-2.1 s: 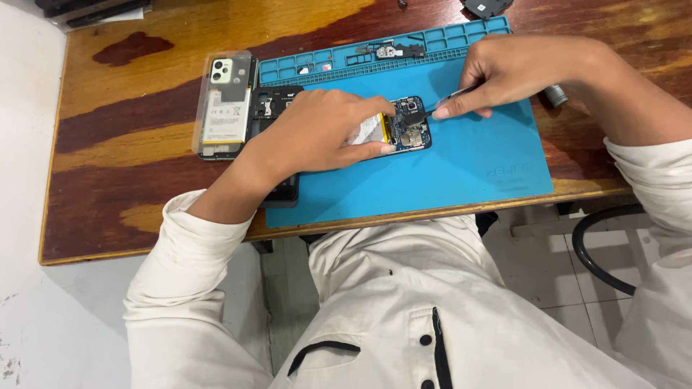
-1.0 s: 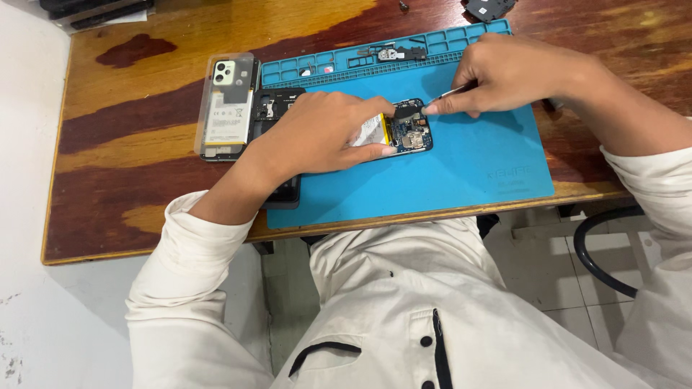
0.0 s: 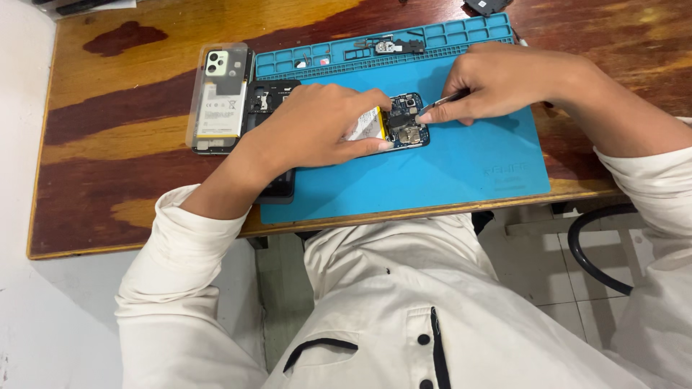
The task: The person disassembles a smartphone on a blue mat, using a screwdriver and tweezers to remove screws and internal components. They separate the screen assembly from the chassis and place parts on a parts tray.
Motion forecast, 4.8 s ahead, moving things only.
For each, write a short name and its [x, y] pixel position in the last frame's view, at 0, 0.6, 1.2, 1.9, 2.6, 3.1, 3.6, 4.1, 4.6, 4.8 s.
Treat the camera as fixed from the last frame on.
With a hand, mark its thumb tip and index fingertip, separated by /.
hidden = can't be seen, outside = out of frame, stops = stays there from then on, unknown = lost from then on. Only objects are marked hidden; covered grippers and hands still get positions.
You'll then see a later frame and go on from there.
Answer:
black cleaning brush: [448, 105] [454, 97] [454, 97] [453, 98] [456, 90] [457, 102] [455, 112] [457, 118] [460, 109] [461, 109]
metal tweezers: [450, 97] [454, 89] [452, 90] [451, 90] [454, 82] [455, 93] [455, 104] [456, 113] [461, 105] [463, 102]
right hand: [426, 126]/[466, 122] [430, 112]/[465, 115] [427, 112]/[465, 117] [428, 114]/[464, 118] [432, 109]/[474, 110] [436, 122]/[489, 116] [433, 129]/[484, 121] [438, 136]/[487, 130] [436, 126]/[484, 124] [439, 128]/[494, 123]

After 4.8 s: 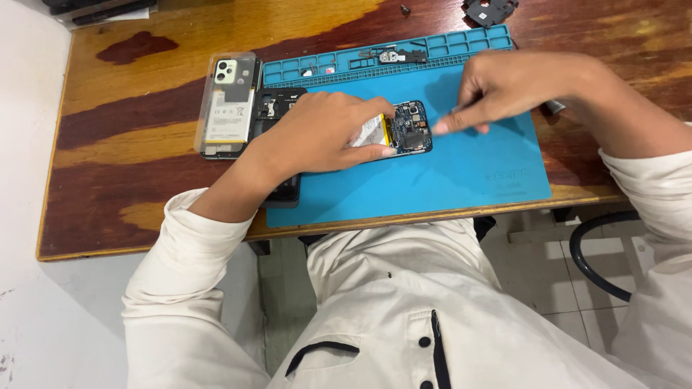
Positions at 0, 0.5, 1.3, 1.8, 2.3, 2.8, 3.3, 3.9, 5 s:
opened smartphone chassis: [374, 132] [374, 132] [376, 133] [373, 152] [383, 172] [385, 173] [377, 149] stops
white battery with yellow edges: [368, 133] [367, 134] [369, 136] [363, 164] [374, 183] [379, 183] [375, 158] stops
black cleaning brush: [463, 117] [473, 121] [453, 90] stops
metal tweezers: [465, 110] [470, 102] [459, 61] [466, 66] [457, 41] [464, 36] [441, 45] [440, 54] [453, 122]
left hand: [388, 156]/[389, 116] [394, 152]/[391, 114] [396, 164]/[378, 103] [406, 167]/[367, 102] [393, 198]/[389, 100] [380, 241]/[408, 119] [395, 207]/[365, 82] [362, 96]/[360, 92] [396, 163]/[403, 141]
right hand: [441, 135]/[495, 131] [454, 137]/[496, 129] [444, 79]/[461, 67] [443, 83]/[459, 73] [447, 43]/[460, 44] [472, 10]/[467, 27] [444, 48]/[436, 53] [451, 64]/[441, 50] [457, 130]/[459, 120]

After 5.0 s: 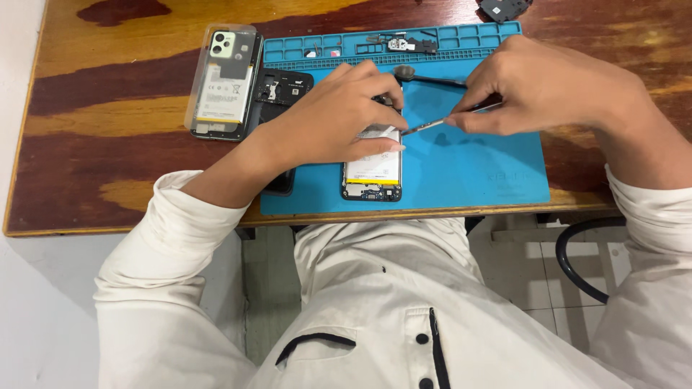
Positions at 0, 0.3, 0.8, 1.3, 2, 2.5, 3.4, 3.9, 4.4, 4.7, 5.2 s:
white battery with yellow edges: [373, 156] [373, 156] [373, 156] [373, 156] [375, 154] [371, 149] [311, 98] [289, 122] [270, 148] [270, 148] hidden
metal tweezers: [454, 118] [450, 117] [451, 117] [396, 122] [442, 121] [439, 119] [441, 114] [437, 112] [462, 19] [465, 19] [435, 42]
left hand: [394, 156]/[403, 134] [395, 157]/[403, 135] [396, 156]/[404, 136] [394, 149]/[398, 131] [367, 208]/[400, 134] [365, 207]/[401, 124] [307, 141]/[338, 59] [285, 162]/[323, 100] [345, 191]/[374, 79] [362, 200]/[385, 83] [367, 188]/[381, 107]
right hand: [458, 127]/[460, 117] [456, 128]/[460, 116] [462, 127]/[468, 119] [430, 111]/[447, 90] [435, 135]/[458, 130] [431, 131]/[448, 129] [445, 124]/[452, 130] [438, 122]/[445, 126] [462, 8]/[454, 21] [460, 15]/[458, 16] [448, 5]/[431, 44]

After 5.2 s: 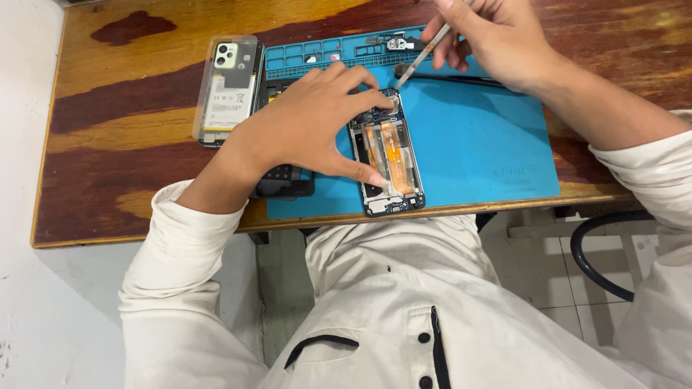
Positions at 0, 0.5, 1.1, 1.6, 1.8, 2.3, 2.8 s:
right hand: [447, 2]/[433, 42] [439, 6]/[427, 47] [435, 12]/[433, 45] [423, 28]/[428, 56] [433, 13]/[431, 47] [436, 9]/[430, 38] [434, 34]/[429, 47]

